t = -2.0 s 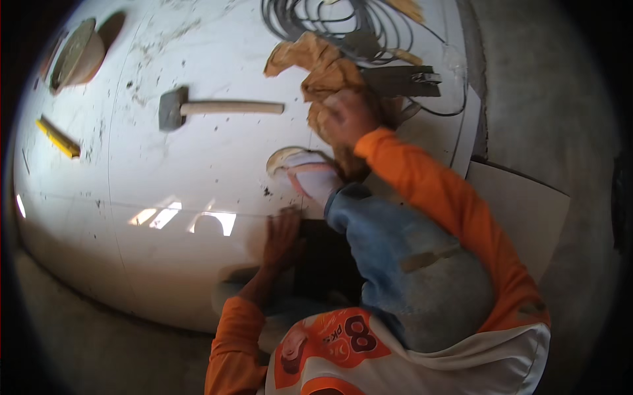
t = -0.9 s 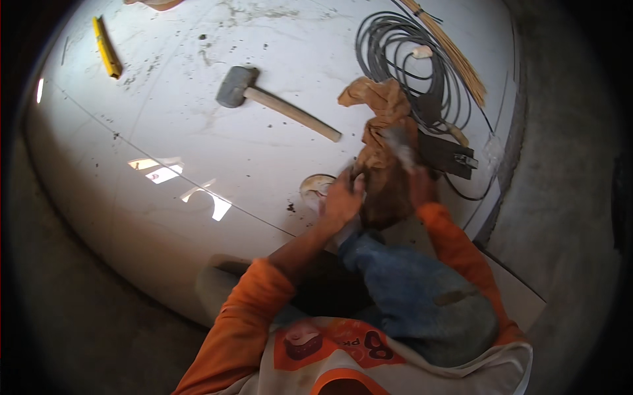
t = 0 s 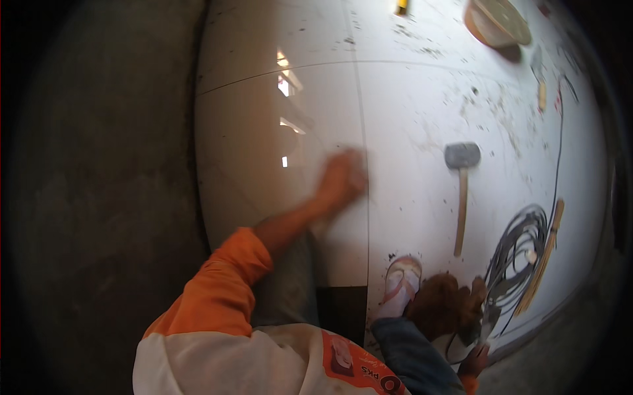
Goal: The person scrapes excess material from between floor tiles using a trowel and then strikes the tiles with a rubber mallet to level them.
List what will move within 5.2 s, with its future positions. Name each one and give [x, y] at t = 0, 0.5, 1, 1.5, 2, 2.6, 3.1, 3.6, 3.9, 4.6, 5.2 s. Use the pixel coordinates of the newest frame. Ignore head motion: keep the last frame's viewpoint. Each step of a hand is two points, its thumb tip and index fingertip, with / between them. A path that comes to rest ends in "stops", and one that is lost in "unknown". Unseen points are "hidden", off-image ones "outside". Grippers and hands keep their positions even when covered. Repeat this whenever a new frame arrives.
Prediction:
pointed metal trowel: [489, 326] [228, 80] [220, 87] [219, 95] [248, 83] [281, 76] [272, 81] [279, 79] [293, 73] [281, 73] [283, 71]
left hand: [360, 173]/[358, 164] [236, 103]/[210, 101] unknown
right hand: [478, 344]/[482, 341] [248, 78]/[246, 73] [232, 85]/[231, 81] [233, 94]/[231, 89] [264, 81]/[260, 73] [301, 75]/[297, 66] [293, 80]/[289, 72] [299, 83]/[294, 75] [312, 73]/[310, 66] [309, 70]/[311, 68] [305, 68]/[306, 69]

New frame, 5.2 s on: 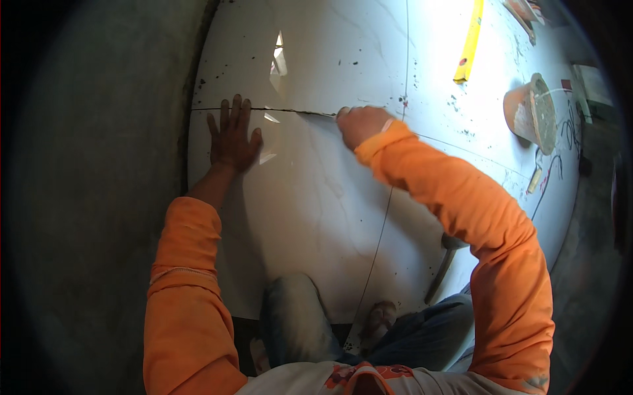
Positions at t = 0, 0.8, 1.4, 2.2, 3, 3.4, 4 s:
pointed metal trowel: [322, 115] [360, 123] [370, 127] [395, 126] [423, 112] [438, 104] [410, 153]
left hand: [255, 130]/[245, 99] [299, 124]/[274, 99] [297, 125]/[273, 100] [297, 121]/[273, 97] [298, 122]/[272, 97] [303, 118]/[279, 93] [303, 122]/[278, 95]
right hand: [354, 124]/[351, 121] [387, 132]/[387, 123] [389, 142]/[387, 129] [416, 140]/[416, 131] [398, 132]/[399, 134] [457, 126]/[462, 126] [421, 175]/[423, 171]

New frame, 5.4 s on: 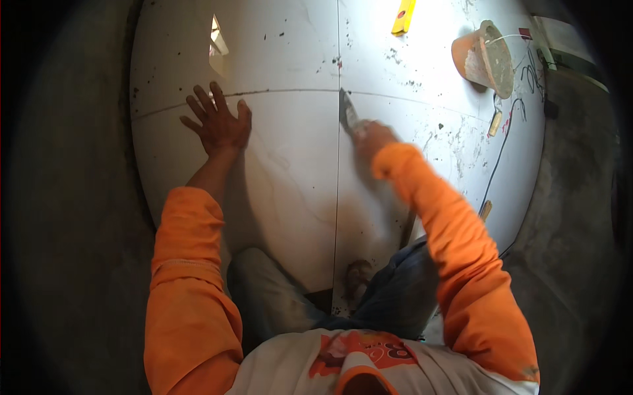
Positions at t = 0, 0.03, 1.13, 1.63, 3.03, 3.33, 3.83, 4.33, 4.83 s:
pointed metal trowel: [349, 113] [350, 111] [342, 163] hidden [343, 291] [409, 313] [448, 276] [425, 297] [407, 274]
right hand: [358, 140]/[357, 134] [358, 137]/[357, 132] [345, 176]/[351, 176] [350, 171]/[355, 162] [343, 308]/[351, 292] [416, 323]/[417, 315] [446, 287]/[447, 284] [427, 296]/[425, 296] [411, 296]/[405, 296]

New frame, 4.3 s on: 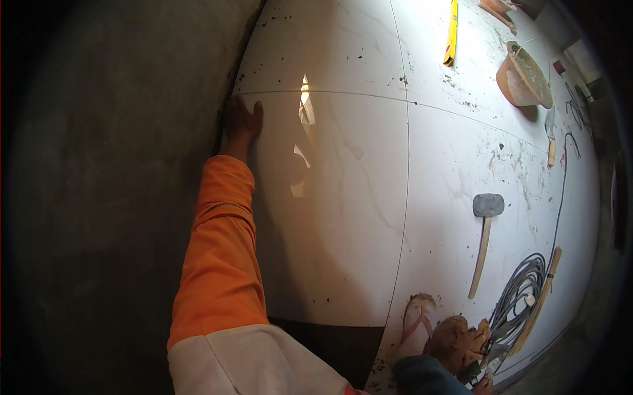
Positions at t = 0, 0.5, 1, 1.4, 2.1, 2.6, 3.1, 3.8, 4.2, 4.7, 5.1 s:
rubber mallet with wooden handle: [486, 231] [486, 231] [486, 231] [486, 231] [486, 231] [488, 227] [435, 214] [382, 195] [362, 191] [326, 225] [316, 227]
pointed metal trowel: [494, 361] [478, 327] hidden hidden [493, 329] [482, 335] [471, 341] stops
left hand: [261, 106]/[238, 96] [271, 313]/[253, 295] [256, 191]/[255, 190] [359, 107]/[327, 86] [454, 343]/[458, 336] [282, 394]/[270, 378] [323, 191]/[318, 159] [358, 130]/[352, 99] [360, 126]/[353, 96] [375, 134]/[396, 114] [391, 137]/[413, 123]
right hand: [493, 364]/[490, 367] [476, 362]/[468, 364] [479, 337]/[475, 341] [478, 332]/[475, 336] [495, 316]/[498, 317] [475, 249]/[485, 249] [438, 247]/[445, 253] [364, 229]/[369, 240] [351, 225]/[353, 235] [328, 253]/[340, 264] [317, 265]/[330, 275]

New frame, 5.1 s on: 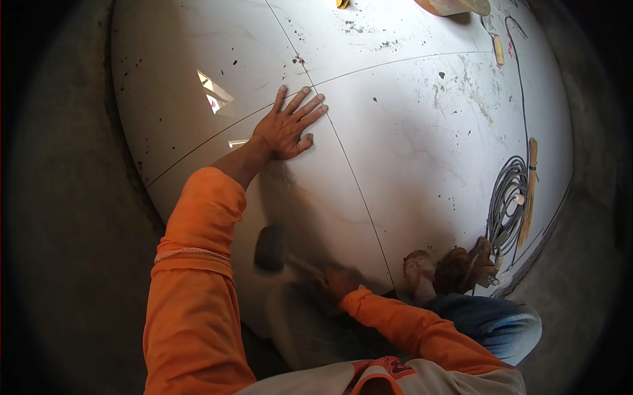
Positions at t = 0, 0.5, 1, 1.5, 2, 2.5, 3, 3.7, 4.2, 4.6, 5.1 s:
rubber mallet with wooden handle: [290, 260] [273, 275] [285, 288] [294, 237] [280, 263] [299, 281] [306, 245] [283, 269] [304, 281] [278, 292] [309, 248]
right hand: [309, 284]/[324, 280] [309, 281]/[320, 269] [303, 289]/[309, 273] [315, 271]/[328, 261] [322, 265]/[336, 251] [317, 281]/[324, 265] [325, 274]/[338, 263] [327, 276]/[337, 263] [321, 280]/[327, 263] [314, 294]/[321, 278] [336, 265]/[350, 259]

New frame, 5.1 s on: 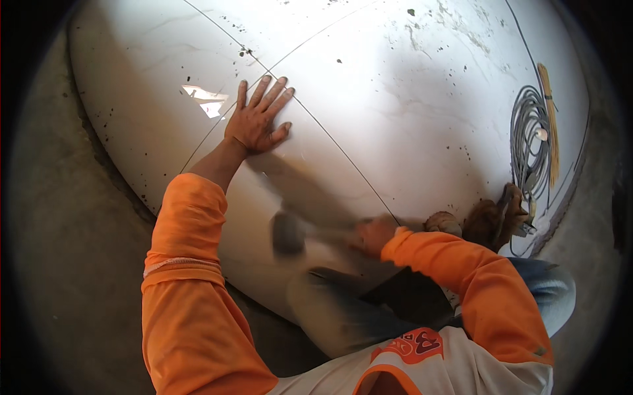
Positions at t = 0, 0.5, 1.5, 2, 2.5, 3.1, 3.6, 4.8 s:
rubber mallet with wooden handle: [310, 236] [286, 267] [306, 231] [279, 278] [289, 288] [277, 290] [300, 262] [272, 270]
right hand: [343, 246]/[360, 236] [326, 270]/[340, 251] [340, 240]/[356, 231] [323, 275]/[337, 253] [329, 268]/[342, 246] [319, 286]/[328, 260] [334, 265]/[353, 243] [330, 268]/[348, 246]

